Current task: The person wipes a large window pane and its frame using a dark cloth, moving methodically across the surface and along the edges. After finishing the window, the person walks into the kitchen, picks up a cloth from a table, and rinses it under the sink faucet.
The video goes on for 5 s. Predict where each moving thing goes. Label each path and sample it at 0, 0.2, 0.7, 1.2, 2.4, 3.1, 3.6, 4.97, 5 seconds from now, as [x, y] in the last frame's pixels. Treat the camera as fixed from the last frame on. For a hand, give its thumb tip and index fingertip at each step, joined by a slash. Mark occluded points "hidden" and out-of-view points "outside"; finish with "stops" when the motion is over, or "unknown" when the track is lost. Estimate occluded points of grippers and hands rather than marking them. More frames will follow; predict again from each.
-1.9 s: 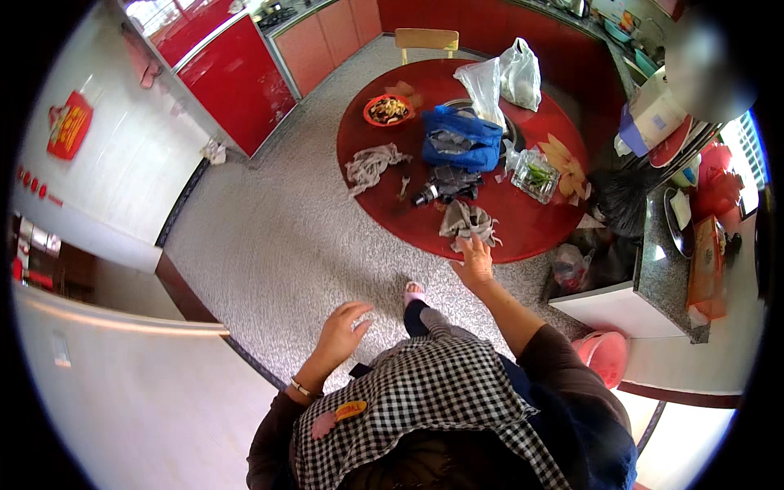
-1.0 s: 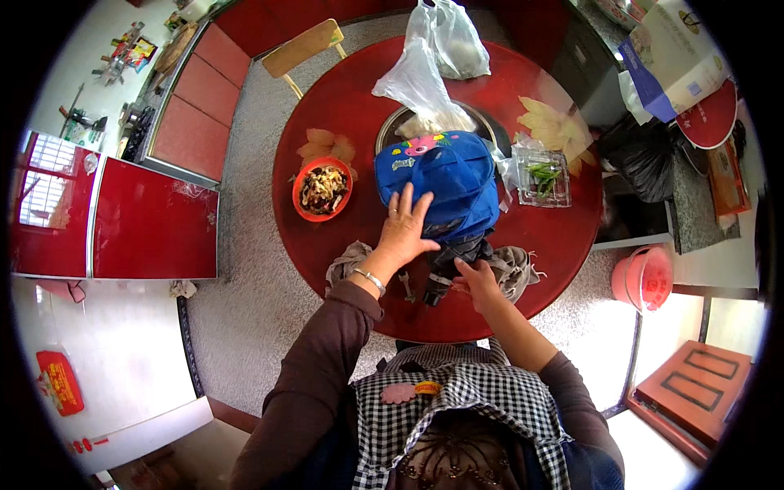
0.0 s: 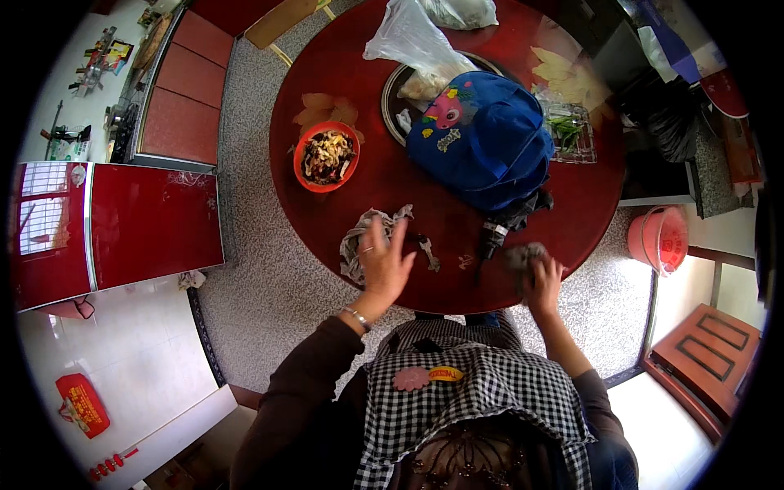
frayed light grey cloth: [365, 239] [380, 240] [366, 266] [298, 303] [162, 205] [157, 95] [186, 40] outside outside
grey-brown cloth: [524, 266] [477, 311] [441, 220] [422, 240] [163, 197] [171, 78] [206, 20] outside outside
left hand: [409, 255]/[402, 220] [382, 259]/[381, 228] [357, 265]/[351, 244] [287, 316]/[285, 293] [154, 208]/[157, 201] [142, 95]/[145, 87] [179, 31]/[184, 29] outside outside
right hand: [524, 277]/[530, 259] [486, 326]/[479, 310] [456, 231]/[452, 210] [431, 229]/[425, 220] [158, 202]/[166, 191] [180, 68]/[179, 75] [214, 17]/[215, 20] outside outside

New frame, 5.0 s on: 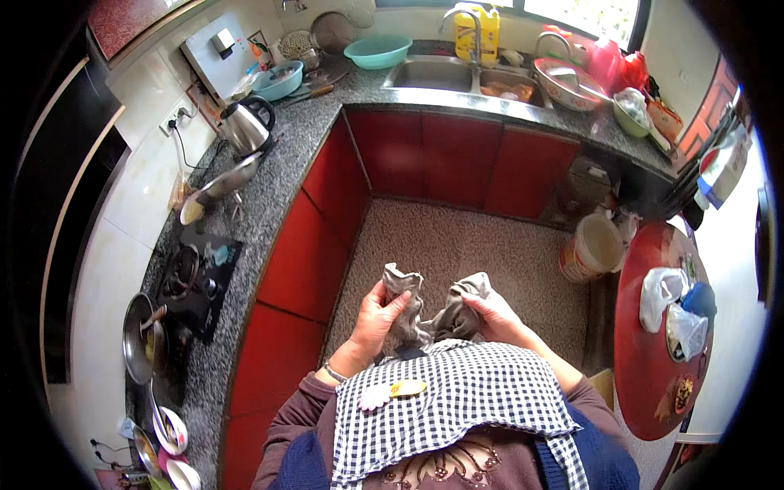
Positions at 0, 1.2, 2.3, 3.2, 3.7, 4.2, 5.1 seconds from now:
frayed light grey cloth: [404, 304] [337, 158] [416, 107] [314, 114] stops
grey-brown cloth: [459, 306] [374, 104] hidden [342, 103] [314, 118] stops
left hand: [408, 294]/[407, 280] [324, 112]/[335, 115] [411, 72]/[411, 80] [318, 139]/[304, 133] [292, 131]/[290, 130] [204, 17]/[202, 3] [318, 47]/[319, 49]
right hand: [465, 295]/[462, 289] [381, 110]/[374, 103] [582, 156]/[583, 159] [343, 98]/[339, 91] [319, 119]/[325, 134] [231, 15]/outside [351, 66]/[351, 66]

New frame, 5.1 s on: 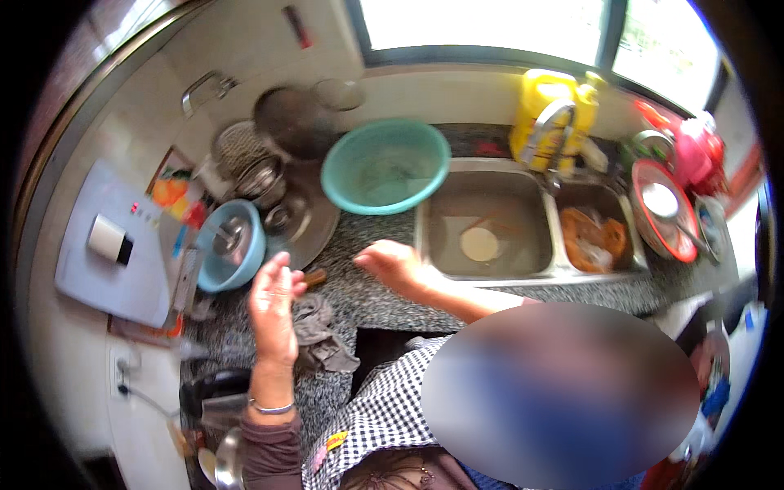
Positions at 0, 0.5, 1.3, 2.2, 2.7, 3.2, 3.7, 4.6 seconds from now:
frayed light grey cloth: [314, 315] [314, 315] [314, 315] [310, 317] [308, 317] [436, 294] [494, 237] [493, 214]
grey-brown cloth: [328, 349] [328, 349] [323, 348] [309, 314] [289, 368] stops
left hand: [282, 270]/[284, 255] [475, 214]/[469, 207] [295, 339]/[287, 340] [262, 340]/[262, 327] [279, 378]/[260, 379] [408, 272]/[424, 267] [498, 223]/[494, 219] [487, 197]/[487, 200]
right hand: [360, 264]/[359, 259] [539, 178]/[551, 160] [454, 286]/[447, 284] [393, 301]/[379, 290] [326, 336]/[309, 337] [440, 277]/[428, 278] [530, 211]/[534, 193] [500, 202]/[498, 200]

